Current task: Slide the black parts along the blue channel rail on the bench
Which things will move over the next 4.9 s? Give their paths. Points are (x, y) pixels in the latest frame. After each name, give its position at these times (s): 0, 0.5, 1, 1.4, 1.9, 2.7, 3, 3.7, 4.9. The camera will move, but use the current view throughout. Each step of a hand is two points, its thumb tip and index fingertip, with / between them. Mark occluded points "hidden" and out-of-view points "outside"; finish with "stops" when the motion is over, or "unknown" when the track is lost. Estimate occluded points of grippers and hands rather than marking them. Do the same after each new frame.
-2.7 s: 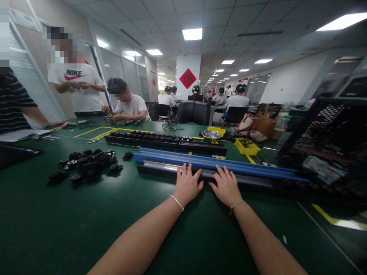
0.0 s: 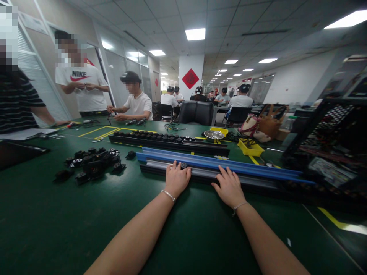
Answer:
small black plastic part: (184, 165) (181, 165) (176, 164) (175, 164) (169, 164) (161, 162) (157, 162) (149, 162) (140, 161)
left hand: (190, 170)/(190, 169) (187, 170)/(187, 168) (181, 169)/(181, 167) (179, 168)/(180, 167) (175, 167)/(176, 166) (165, 165)/(167, 164) (161, 165)/(164, 164) (152, 163)/(156, 162) (143, 160)/(148, 160)

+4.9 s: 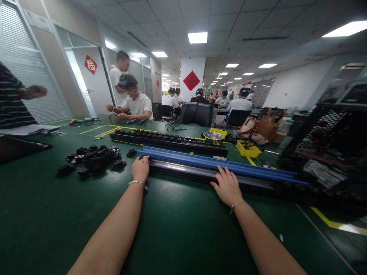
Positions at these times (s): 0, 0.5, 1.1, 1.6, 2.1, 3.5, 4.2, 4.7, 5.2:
small black plastic part: (142, 157) (134, 156) (122, 158) (122, 161) stops
small black plastic part: hidden hidden hidden hidden (291, 186) (285, 185) (283, 184) (282, 184) (280, 184)
left hand: (144, 157)/(149, 157) (137, 155)/(141, 156) (128, 158)/(127, 159) (144, 154)/(141, 149) (178, 169)/(178, 162) stops
right hand: (213, 182)/(215, 180) (213, 182)/(215, 181) (212, 181)/(215, 180) (212, 180)/(214, 177) (282, 183)/(300, 181) (281, 182)/(287, 179) (280, 181)/(280, 179) (278, 181)/(281, 181) (274, 179)/(279, 181)

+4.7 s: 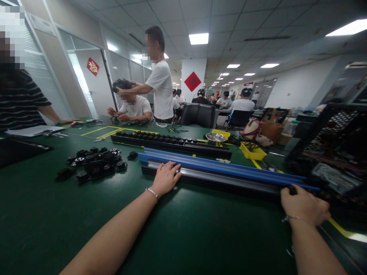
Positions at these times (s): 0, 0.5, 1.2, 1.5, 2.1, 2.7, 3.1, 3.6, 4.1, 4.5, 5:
small black plastic part: (292, 190) (290, 190) (286, 189) (282, 189) (276, 187) (268, 185) (263, 184) (261, 184) (254, 183) (254, 183) (251, 182)
right hand: (287, 187)/(291, 186) (284, 185)/(288, 187) (279, 185)/(284, 186) (275, 185)/(279, 185) (268, 183)/(272, 184) (261, 183)/(264, 182) (256, 182)/(260, 181) (253, 182)/(257, 180) (247, 181)/(251, 179) (247, 181)/(251, 179) (244, 180)/(248, 178)

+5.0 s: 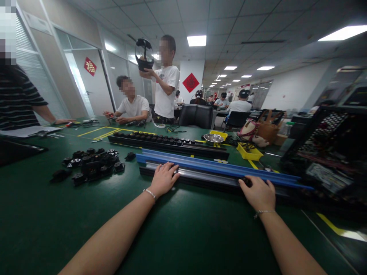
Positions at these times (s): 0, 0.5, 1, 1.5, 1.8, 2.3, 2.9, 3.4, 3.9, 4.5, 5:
small black plastic part: (248, 182) (247, 182) (243, 181) (242, 181) (242, 181) (242, 181) (238, 180) (235, 179) (230, 179) (220, 177) (217, 177)
right hand: (241, 180)/(245, 178) (240, 180)/(244, 178) (236, 179)/(240, 177) (236, 178)/(240, 177) (237, 179)/(239, 177) (236, 178)/(239, 177) (232, 178)/(235, 176) (229, 178)/(230, 174) (228, 179)/(227, 174) (224, 180)/(224, 179) (222, 182)/(220, 179)

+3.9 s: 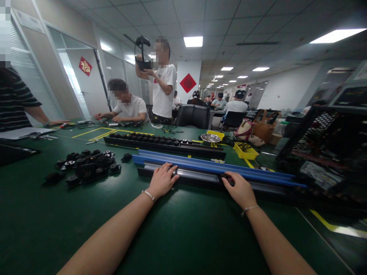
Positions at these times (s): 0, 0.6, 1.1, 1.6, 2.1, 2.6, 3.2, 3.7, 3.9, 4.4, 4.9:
small black plastic part: (227, 179) (217, 177) (214, 177) (211, 176) (208, 176) (205, 175) (203, 175) (199, 174) (198, 174) (196, 174) (194, 173)
right hand: (224, 178)/(224, 174) (220, 180)/(221, 179) (219, 181)/(217, 179) (216, 183)/(213, 181) (214, 184)/(211, 181) (212, 184)/(208, 180) (210, 185)/(206, 179) (206, 188)/(201, 178) (206, 188)/(201, 178) (204, 189)/(198, 178) (202, 189)/(197, 178)

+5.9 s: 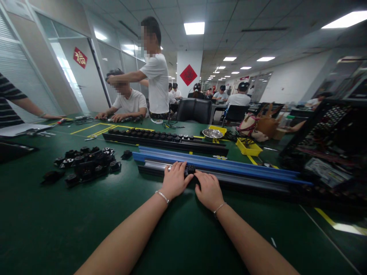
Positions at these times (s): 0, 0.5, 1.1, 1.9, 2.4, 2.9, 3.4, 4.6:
small black plastic part: (190, 169) (193, 169) (189, 168) (182, 166) (182, 166) (179, 165) (177, 165) (176, 165)
left hand: (192, 175)/(187, 163) (195, 171)/(192, 164) (191, 170)/(188, 163) (185, 168)/(182, 163) (184, 168)/(182, 162) (181, 167)/(178, 161) (179, 167)/(177, 161) (177, 166)/(176, 160)
right hand: (198, 185)/(193, 174) (205, 183)/(199, 173) (203, 181)/(204, 179) stops

